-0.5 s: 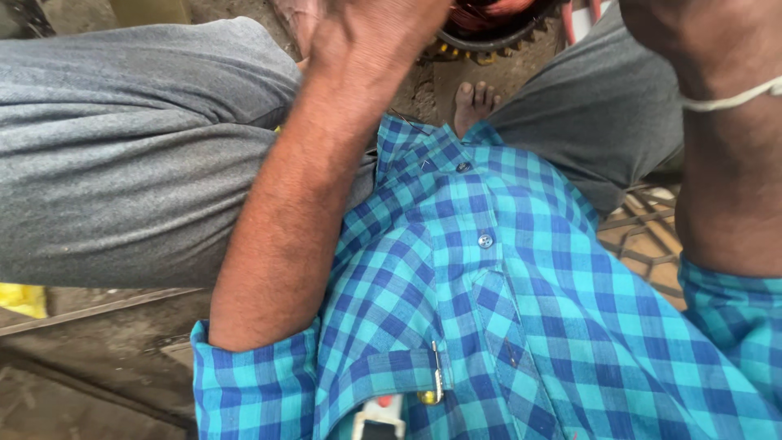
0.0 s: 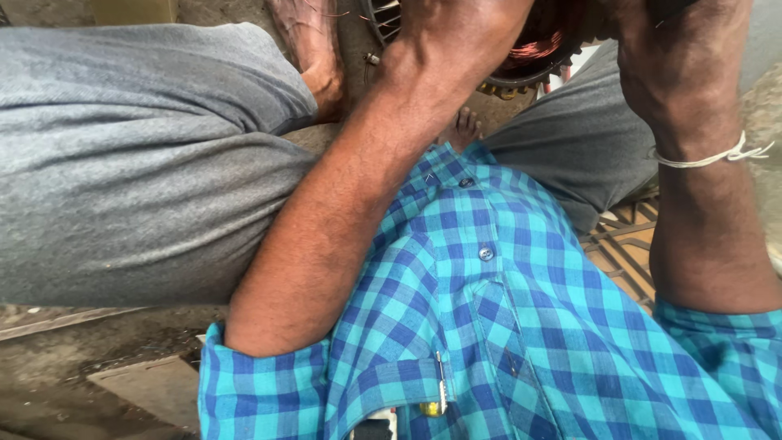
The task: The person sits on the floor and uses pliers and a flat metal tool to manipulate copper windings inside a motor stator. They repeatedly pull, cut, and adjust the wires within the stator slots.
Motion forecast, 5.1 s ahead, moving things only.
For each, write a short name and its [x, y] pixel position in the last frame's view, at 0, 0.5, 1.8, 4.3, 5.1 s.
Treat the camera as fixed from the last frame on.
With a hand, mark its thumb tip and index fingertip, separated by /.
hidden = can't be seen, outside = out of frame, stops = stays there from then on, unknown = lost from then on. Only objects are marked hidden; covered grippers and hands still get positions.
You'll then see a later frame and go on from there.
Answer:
right hand: outside outside [632, 40]/outside [608, 33]/outside outside

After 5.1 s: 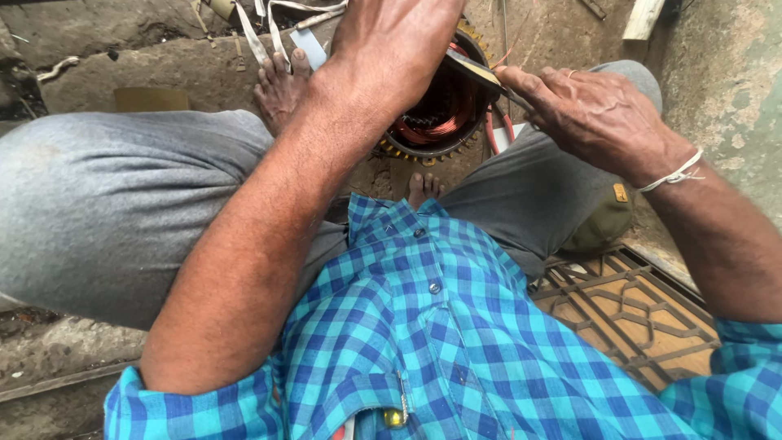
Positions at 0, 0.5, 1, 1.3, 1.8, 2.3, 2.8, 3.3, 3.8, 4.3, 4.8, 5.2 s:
metal scissors: [499, 83] [511, 73] [511, 72] [509, 66] [485, 51] [491, 56] [502, 47] [498, 32] [546, 39] [535, 31] [530, 34] [516, 34]
tan insulation paper strip: hidden [483, 61] [486, 60] [490, 51] [469, 28] hidden hidden hidden hidden hidden hidden hidden
right hand: [535, 111]/[509, 65] [567, 96]/[538, 47] [569, 94]/[542, 46] [574, 73]/[539, 38] [566, 37]/[519, 15] [567, 62]/[493, 38] [552, 57]/[488, 41] [539, 39]/[476, 26] [647, 73]/[552, 35] [627, 75]/[553, 21] [616, 74]/[547, 23] [603, 73]/[532, 27]

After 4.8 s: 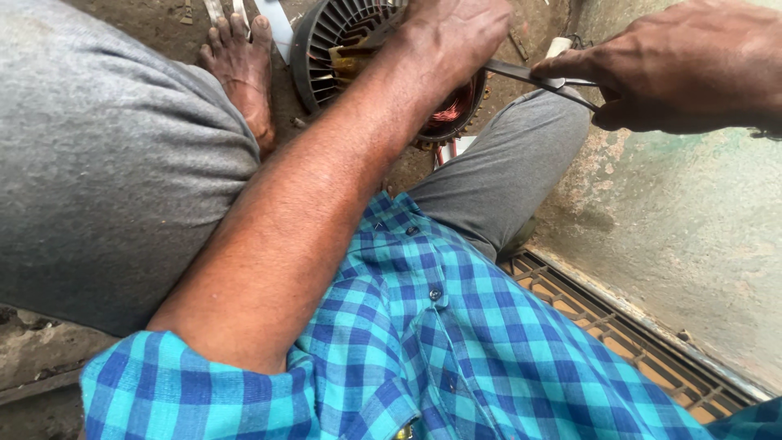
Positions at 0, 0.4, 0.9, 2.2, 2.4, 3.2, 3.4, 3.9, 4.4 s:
metal scissors: [538, 78] [526, 76] [527, 74] [535, 65] [531, 68] [512, 77] [512, 82] [516, 93] [510, 98]
left hand: [455, 33]/[461, 24] [460, 23]/[459, 23] [462, 20]/[462, 19] [470, 14]/[474, 7] [471, 11]/[476, 4] [470, 7]/outside [471, 7]/outside [468, 7]/outside [470, 26]/[487, 8]
right hand: [607, 126]/[550, 72] [597, 123]/[537, 72] [598, 114]/[534, 70] [579, 57]/[513, 45] [586, 66]/[524, 50] [586, 105]/[533, 73] [577, 118]/[532, 83] [561, 141]/[528, 94] [544, 157]/[520, 95]

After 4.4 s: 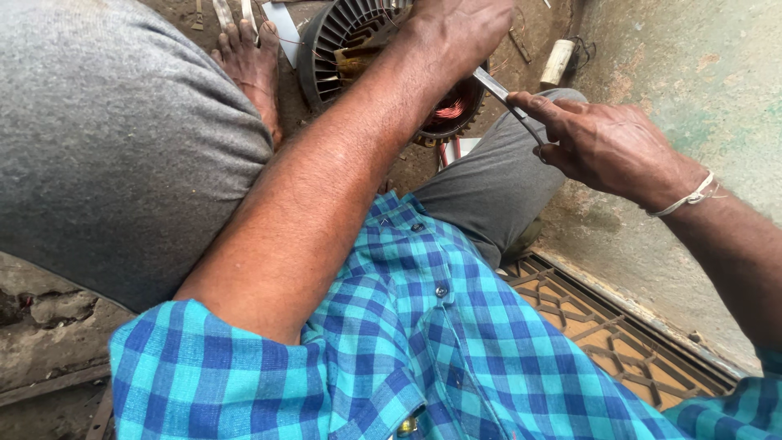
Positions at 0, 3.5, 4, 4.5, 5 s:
metal scissors: [506, 98] [569, 93] [514, 146] [526, 129] hidden
right hand: [540, 154]/[515, 95] [530, 86]/[515, 83] [478, 142]/[464, 145] [489, 119]/[480, 122] [476, 19]/[465, 16]

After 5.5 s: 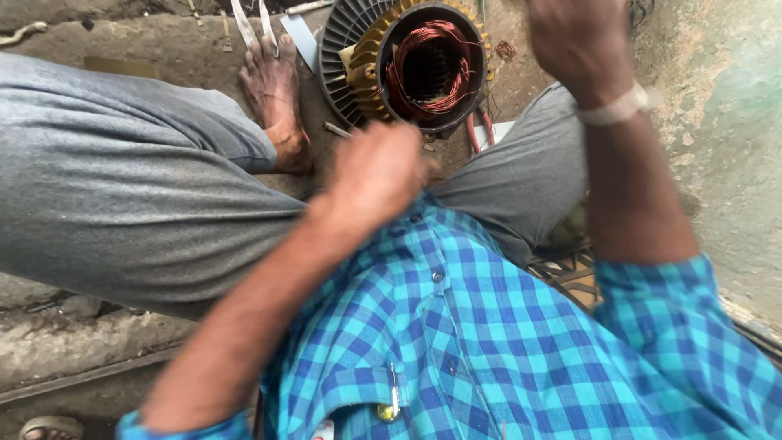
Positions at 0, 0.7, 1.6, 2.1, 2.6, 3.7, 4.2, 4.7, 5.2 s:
metal scissors: hidden [490, 166] [476, 161] [473, 159] [468, 143] [429, 128] [426, 118] [424, 95] [423, 92]
left hand: [434, 162]/[405, 158] [457, 73]/[457, 74] [461, 64]/[461, 59] [463, 45]/[463, 41] unknown

